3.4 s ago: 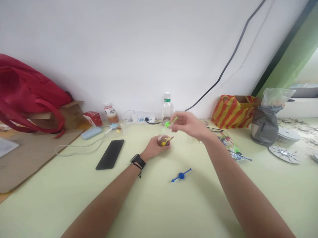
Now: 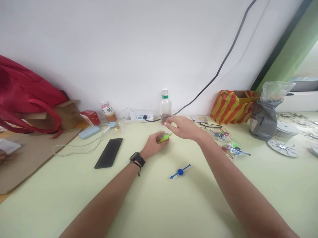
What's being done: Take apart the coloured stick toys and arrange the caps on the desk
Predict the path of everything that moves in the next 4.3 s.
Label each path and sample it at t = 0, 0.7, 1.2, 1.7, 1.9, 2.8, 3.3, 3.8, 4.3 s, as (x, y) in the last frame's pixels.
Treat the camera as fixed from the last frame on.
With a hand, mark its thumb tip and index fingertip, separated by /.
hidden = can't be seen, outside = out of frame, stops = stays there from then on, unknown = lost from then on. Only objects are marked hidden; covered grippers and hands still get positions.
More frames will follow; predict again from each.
clear plastic zip bag: (165, 132) (166, 133) (166, 132) (157, 124) (160, 127) (164, 132) (166, 134) (166, 132) (167, 138)
green stick toy: (166, 137) (165, 137) (166, 135) (153, 128) (157, 133) (162, 137) (164, 139) (165, 132) (166, 139)
blue stick toy: (180, 172) (180, 172) (180, 172) (180, 172) (181, 173) (172, 120) (172, 131) (169, 133) (174, 137)
yellow stick toy: (162, 140) (162, 140) (163, 138) (153, 132) (156, 137) (160, 140) (162, 142) (162, 135) (164, 143)
left hand: (171, 142)/(169, 135) (170, 141)/(169, 135) (170, 142)/(170, 139) (162, 133)/(162, 130) (166, 137)/(165, 134) (171, 142)/(169, 143) (171, 144)/(169, 143) (171, 138)/(171, 135) (168, 131)/(170, 130)
right hand: (166, 124)/(168, 129) (165, 124)/(176, 135) (165, 122)/(169, 126) (163, 145)/(166, 141) (182, 183)/(174, 171) (172, 116)/(172, 118) (177, 128)/(172, 132) unknown

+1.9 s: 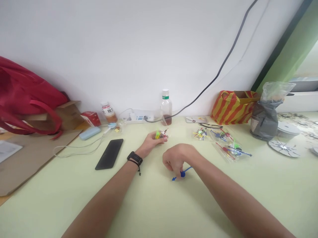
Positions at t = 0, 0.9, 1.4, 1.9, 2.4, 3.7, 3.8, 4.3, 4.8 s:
clear plastic zip bag: (161, 128) (165, 133) (167, 135) (167, 133) (168, 139) (162, 139) stops
green stick toy: (158, 134) (163, 138) (165, 140) (166, 133) (166, 140) (157, 141) stops
blue stick toy: (182, 174) (173, 121) (173, 132) (170, 134) (174, 137) (165, 140) (165, 140) (166, 140) (167, 141)
yellow stick toy: (157, 138) (161, 141) (162, 143) (163, 136) (165, 144) hidden hidden hidden (157, 145)
left hand: (167, 138)/(166, 135) (171, 143)/(169, 144) (172, 145)/(170, 144) (172, 139)/(172, 136) (168, 132)/(171, 131) (165, 135)/(165, 127) (165, 135)/(164, 128) (162, 135)/(164, 131) (160, 128)/(160, 128)
right hand: (183, 185)/(175, 173) (173, 117)/(173, 119) (178, 129)/(173, 133) unknown

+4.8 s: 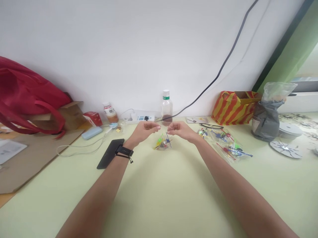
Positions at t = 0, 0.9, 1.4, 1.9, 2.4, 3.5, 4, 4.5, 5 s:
clear plastic zip bag: (163, 139) (164, 131) (164, 132) (164, 131) (164, 131) (165, 133) (162, 130) (163, 140) (194, 148)
green stick toy: (160, 142) (161, 135) (161, 136) (160, 134) (160, 134) (161, 136) (159, 132) (160, 140) (189, 146)
blue stick toy: (168, 141) (168, 132) (169, 133) (169, 132) (168, 132) (170, 132) (166, 129) (169, 139) (198, 151)
yellow stick toy: (158, 145) (159, 137) (160, 139) (160, 138) (159, 137) (160, 139) (157, 135) (158, 144) (187, 148)
red stick toy: (163, 145) (165, 140) (165, 138) (164, 137) (164, 136) (166, 138) (165, 141) (163, 145) (180, 149)
left hand: (161, 128)/(161, 128) (158, 125)/(157, 120) (157, 125)/(158, 122) (158, 124)/(157, 122) (158, 126)/(158, 121) (158, 125)/(158, 123) (160, 127)/(161, 123) (165, 129)/(165, 130) (165, 141)/(165, 144)
right hand: (167, 133)/(169, 132) (170, 121)/(170, 118) (174, 121)/(172, 121) (171, 122)/(171, 121) (171, 124)/(169, 120) (172, 122)/(169, 120) (168, 125)/(164, 121) (166, 129)/(166, 132) (204, 141)/(197, 139)

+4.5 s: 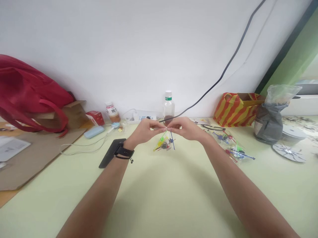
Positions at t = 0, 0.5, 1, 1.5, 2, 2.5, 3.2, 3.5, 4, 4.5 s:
clear plastic zip bag: (164, 140) (195, 150) (200, 148) (202, 150) (203, 152) (203, 142) (203, 156) (206, 157) (209, 155) (209, 155)
green stick toy: (162, 141) (191, 147) (196, 146) (198, 150) (200, 152) (201, 138) (204, 144) (206, 147) (208, 152) (208, 152)
blue stick toy: (171, 140) (200, 153) (203, 146) (206, 149) (207, 150) (205, 145) (205, 160) (209, 160) stops
yellow stick toy: (160, 144) (189, 149) (198, 152) (199, 155) (200, 156) hidden hidden hidden hidden hidden
red stick toy: (165, 145) (182, 150) (194, 153) (205, 155) (206, 157) hidden hidden hidden hidden (216, 153)
black stick toy: hidden hidden (201, 149) (203, 152) (204, 154) hidden hidden hidden (212, 156) (212, 156)
left hand: (167, 130)/(167, 131) (167, 142)/(166, 145) (167, 144)/(170, 145) stops
right hand: (168, 130)/(168, 132) (206, 142)/(199, 140) (198, 140)/(196, 134) (199, 138)/(195, 136) (198, 142)/(198, 140) (205, 134)/(201, 133) (196, 156)/(191, 153) (191, 156)/(192, 150) (171, 167)/(168, 160) (175, 176)/(168, 166)

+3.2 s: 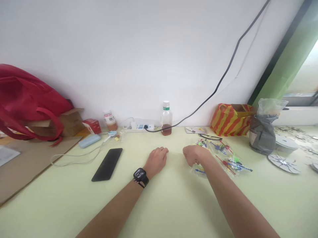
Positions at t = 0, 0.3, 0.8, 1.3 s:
green stick toy: (202, 155) (203, 158) (206, 163) (206, 163)
right hand: (195, 167)/(190, 164) (189, 168)/(190, 161) (168, 180)/(166, 172) (173, 190)/(165, 179)

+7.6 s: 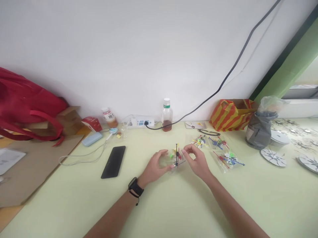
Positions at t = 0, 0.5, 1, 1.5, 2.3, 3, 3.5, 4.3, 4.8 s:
clear plastic zip bag: (175, 159) (198, 136) (195, 125) stops
green stick toy: (171, 156) (161, 161) (159, 162) (156, 162) stops
yellow stick toy: hidden hidden (158, 151) (158, 144) (163, 139) (155, 144) (158, 146) (160, 146) (164, 143)
black stick toy: (177, 154) (171, 162) stops
left hand: (173, 167)/(169, 152) (168, 160)/(168, 158) (164, 151)/(163, 152) (162, 145)/(161, 146) (161, 142)/(161, 142) (158, 142)/(157, 144) (159, 144)/(157, 147) (161, 149)/(157, 151) (157, 147)/(159, 147)
right hand: (183, 151)/(184, 154) (208, 119)/(207, 119) (215, 124)/(221, 118) (168, 145)/(165, 145) (159, 142)/(159, 141) (160, 144)/(156, 143) (159, 149)/(159, 147) (159, 152)/(161, 150) (163, 148)/(163, 147)

